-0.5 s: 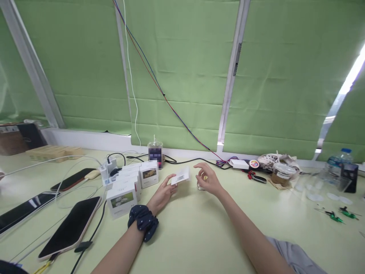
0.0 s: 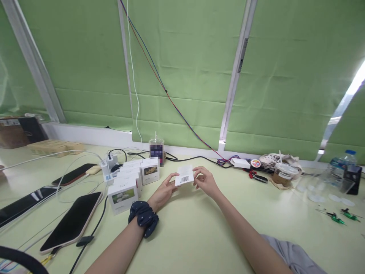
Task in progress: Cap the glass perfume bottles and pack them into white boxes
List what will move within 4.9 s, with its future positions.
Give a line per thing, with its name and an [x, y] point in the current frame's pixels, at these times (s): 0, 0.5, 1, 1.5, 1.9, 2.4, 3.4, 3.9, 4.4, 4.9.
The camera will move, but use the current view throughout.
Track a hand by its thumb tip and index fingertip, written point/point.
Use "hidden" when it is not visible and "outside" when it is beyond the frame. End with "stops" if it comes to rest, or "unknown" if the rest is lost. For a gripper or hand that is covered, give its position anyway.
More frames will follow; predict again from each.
left hand: [179, 183]/[178, 175] [180, 182]/[179, 175] [180, 182]/[180, 174] [179, 182]/[179, 174] [178, 181]/[180, 173] [177, 181]/[179, 174] [179, 180]/[180, 172] [181, 182]/[177, 172] [183, 185]/[176, 175] [184, 189]/[175, 170]
right hand: [193, 180]/[195, 179] [191, 177]/[193, 180] [192, 176]/[195, 180] [192, 178]/[195, 181] [191, 176]/[195, 181] [190, 176]/[194, 182] [190, 180]/[192, 177] [188, 184]/[191, 183] [189, 191]/[193, 187] [206, 173]/[211, 173]

